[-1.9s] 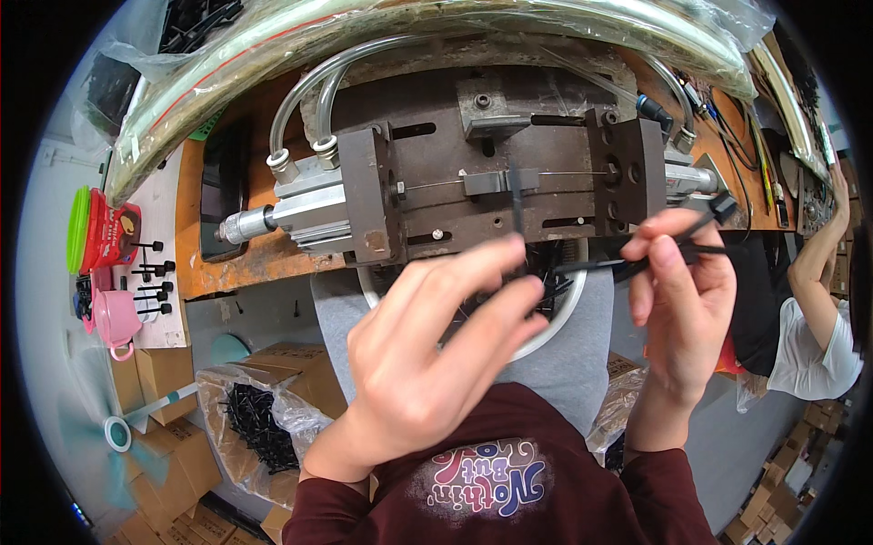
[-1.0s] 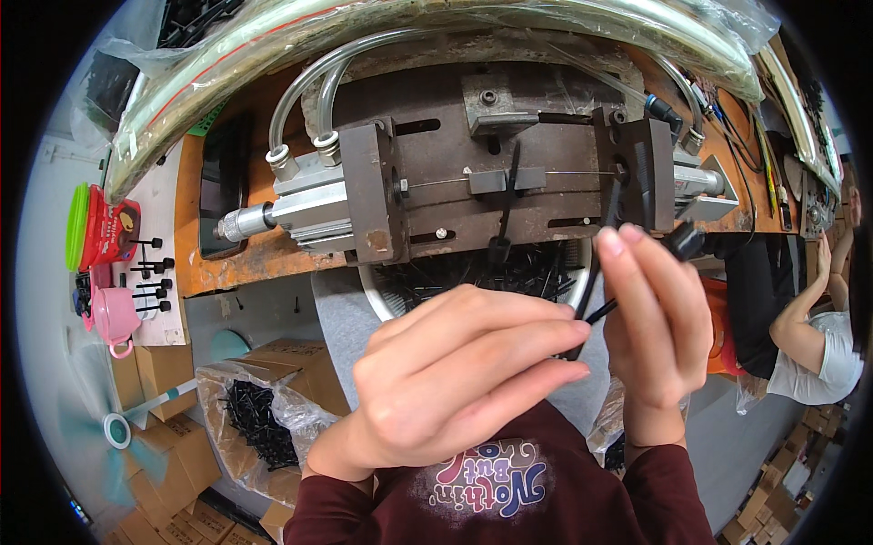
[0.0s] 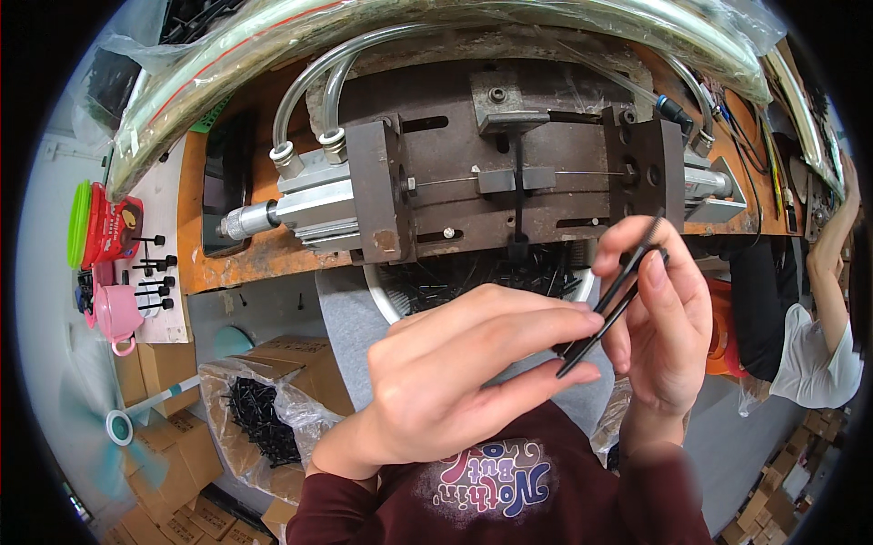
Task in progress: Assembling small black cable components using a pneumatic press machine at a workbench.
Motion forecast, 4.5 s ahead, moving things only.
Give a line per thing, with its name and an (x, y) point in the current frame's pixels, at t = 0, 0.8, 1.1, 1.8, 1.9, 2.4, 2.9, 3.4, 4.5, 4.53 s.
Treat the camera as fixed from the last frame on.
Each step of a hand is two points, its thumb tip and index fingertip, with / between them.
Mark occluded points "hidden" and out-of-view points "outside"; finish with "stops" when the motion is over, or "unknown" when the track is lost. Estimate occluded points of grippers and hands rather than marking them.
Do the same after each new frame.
bunch of black plastic pins: (625, 283) (717, 236) (600, 220) (516, 163) (518, 184) hidden hidden hidden hidden hidden
black plastic pin: hidden (515, 168) (516, 204) hidden hidden hidden hidden hidden hidden hidden
black plastic pin: hidden hidden hidden hidden outside (528, 192) (524, 212) (518, 177) hidden hidden
bunch of black plastic pins: hidden hidden hidden hidden hidden hidden outside outside (591, 271) (589, 272)
left hand: (572, 368)/(578, 311) (532, 281)/(525, 246) (509, 5)/outside outside outside (519, 333)/(532, 281) (516, 333)/(520, 295) (522, 284)/(522, 257) (550, 350)/(543, 270) (556, 355)/(552, 276)
right hand: (652, 250)/(613, 232) (754, 296)/(733, 217) (582, 284)/(601, 252) (522, 281)/(540, 242) (541, 213)/(568, 168) outside outside outside (561, 257)/(562, 208) (558, 262)/(560, 216)

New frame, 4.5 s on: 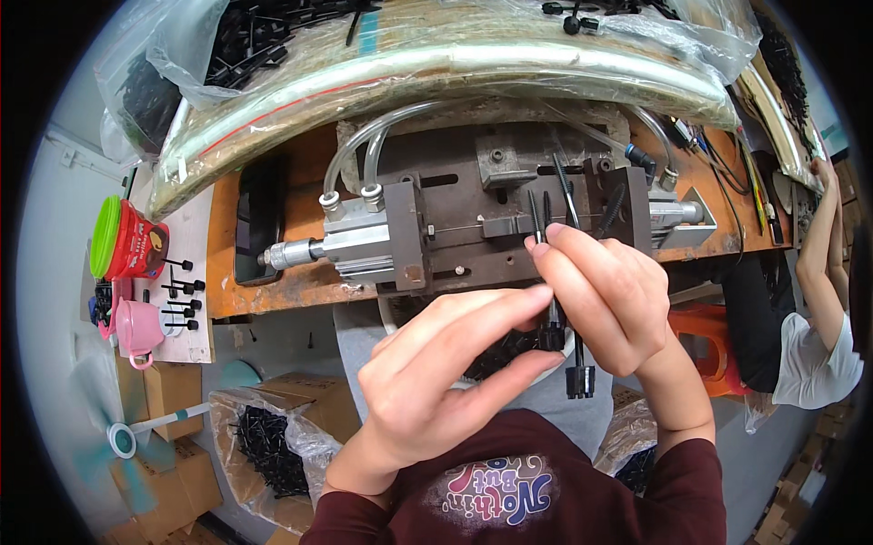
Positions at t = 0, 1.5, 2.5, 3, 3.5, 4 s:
bunch of black plastic pins: (569, 286) (600, 308) (676, 299) (632, 333) (667, 302) (656, 320)
black plastic pin: hidden (572, 293) (511, 206) (520, 256) hidden hidden
black plastic pin: hidden hidden hidden hidden (506, 232) (510, 213)
left hand: (548, 355)/(538, 287) (571, 376)/(567, 329) (525, 299)/(517, 272) (540, 328)/(562, 294) (526, 335)/(536, 293) (520, 296)/(522, 265)
right hand: (546, 282)/(543, 245) (567, 304)/(564, 288) (623, 304)/(663, 291) (564, 344)/(596, 327) (638, 295)/(639, 270) (605, 307)/(652, 298)

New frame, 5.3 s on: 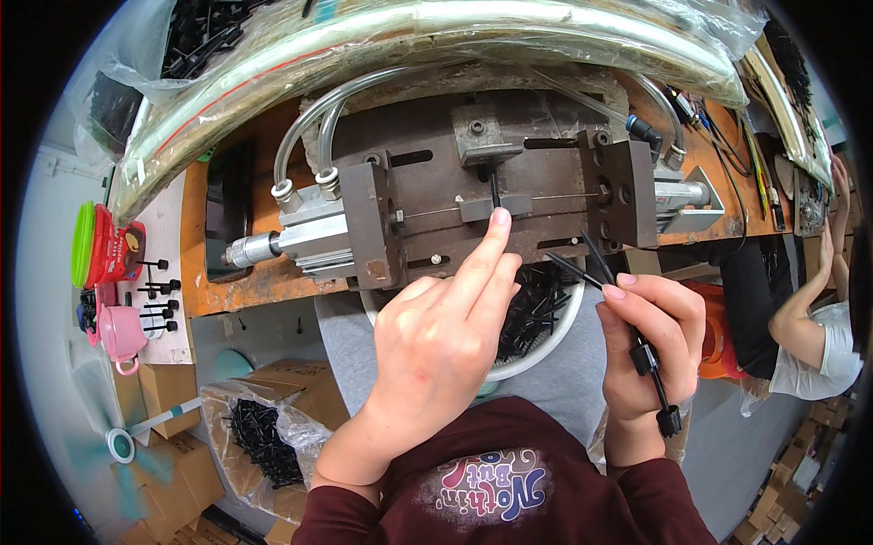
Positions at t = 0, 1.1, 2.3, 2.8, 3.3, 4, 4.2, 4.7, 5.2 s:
bunch of black plastic pins: (636, 334) (598, 331) (628, 323) (637, 329) (605, 329) (641, 329) (642, 322) (598, 299) (656, 275)
black plastic pin: (494, 191) (494, 190) (495, 191) (493, 192) (497, 224) hidden hidden hidden hidden
black plastic pin: hidden hidden hidden hidden hidden (495, 202) (494, 192) (499, 229) hidden
left hand: (500, 295)/(503, 264) (506, 292)/(503, 264) (506, 296)/(507, 263) (509, 292)/(508, 262) (554, 355)/(548, 305) (503, 304)/(512, 269) (503, 294)/(506, 260) (577, 441)/(601, 391) (501, 313)/(506, 279)
right hand: (587, 304)/(603, 291) (555, 309)/(563, 287) (587, 291)/(599, 284) (594, 292)/(609, 287) (586, 315)/(591, 276) (586, 307)/(612, 291) (593, 305)/(610, 281) (583, 280)/(587, 248) (621, 297)/(643, 253)

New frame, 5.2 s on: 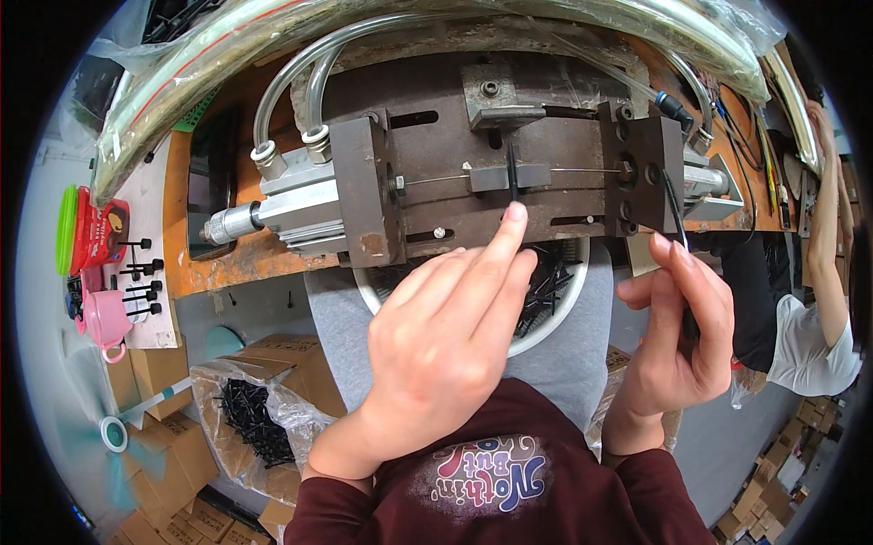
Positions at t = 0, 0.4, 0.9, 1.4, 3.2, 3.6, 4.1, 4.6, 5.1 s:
bunch of black plastic pins: (683, 266) (714, 307) (573, 236) (506, 155) hidden hidden hidden hidden hidden
left hand: (509, 295)/(519, 259) (511, 277)/(518, 239) (505, 369)/(512, 340) (477, 397)/(468, 372) (370, 470)/(367, 468) (368, 473)/(366, 472) (370, 481)/(369, 482) (374, 486)/(372, 488) (401, 475)/(389, 474)
right hand: (643, 286)/(673, 241) (716, 366)/(735, 247) (552, 299)/(568, 265) (517, 267)/(519, 246) (472, 378)/(467, 366) (461, 374)/(459, 364) (467, 366)/(470, 353) (483, 348)/(485, 335) (498, 426)/(518, 403)

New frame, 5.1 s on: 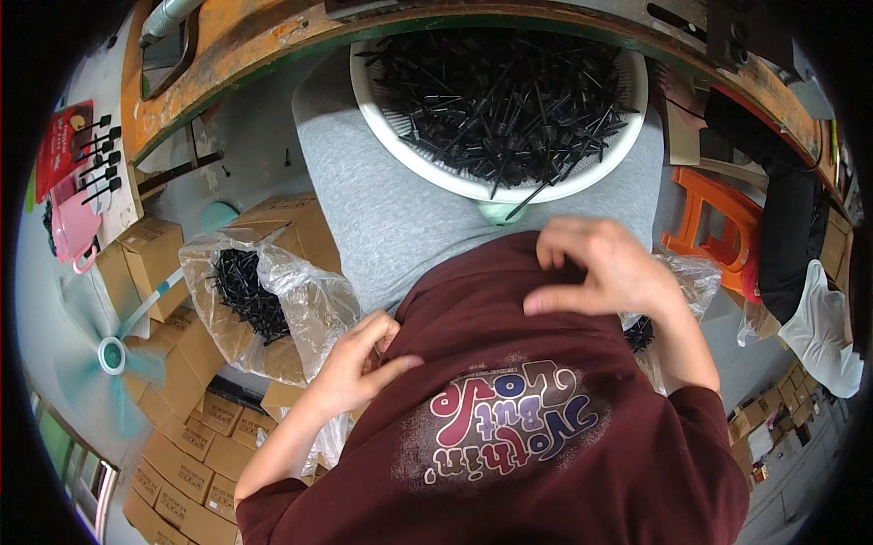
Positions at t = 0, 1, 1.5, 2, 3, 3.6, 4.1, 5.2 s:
bunch of black plastic pins: hidden hidden hidden hidden hidden (761, 71) hidden (817, 178)
black plastic pin: hidden hidden hidden hidden hidden (702, 135) outside hidden
left hand: (404, 346)/(390, 343) (501, 229)/(478, 216) (493, 240)/(482, 231) (498, 243)/(489, 237) (640, 116)/outside (634, 200)/(691, 130) (603, 67)/(614, 19) (618, 88)/(642, 33)

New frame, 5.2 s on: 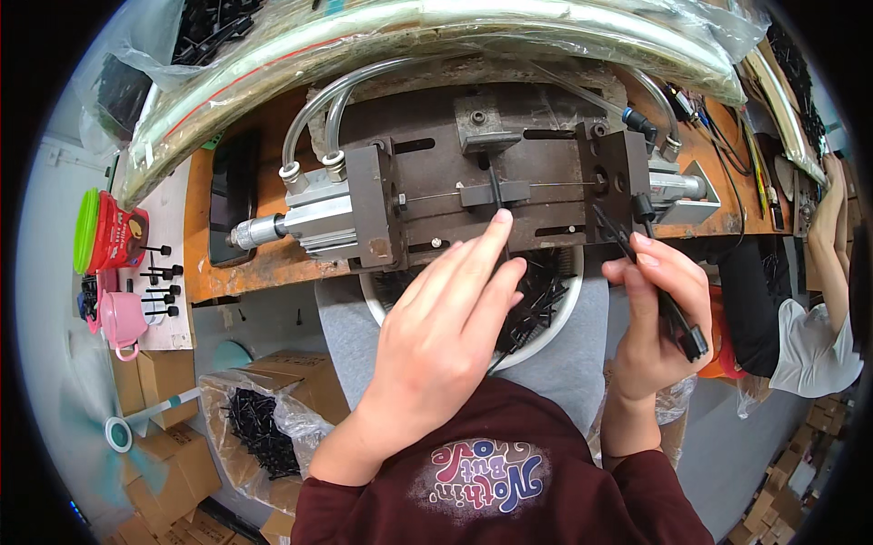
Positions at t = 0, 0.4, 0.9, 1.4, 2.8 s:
bunch of black plastic pins: (662, 293) (645, 264) (668, 251) (670, 272) (630, 298)
black plastic pin: (496, 198) (495, 170) hidden hidden hidden
black plastic pin: hidden hidden (551, 320) (493, 171) hidden
left hand: (507, 301)/(513, 266) (501, 274)/(505, 235) (530, 392)/(534, 356) (501, 269)/(503, 238) (510, 268)/(503, 240)
right hand: (617, 272)/(635, 257) (666, 264)/(658, 246) (686, 247)/(668, 219) (677, 277)/(658, 214) (562, 355)/(620, 299)

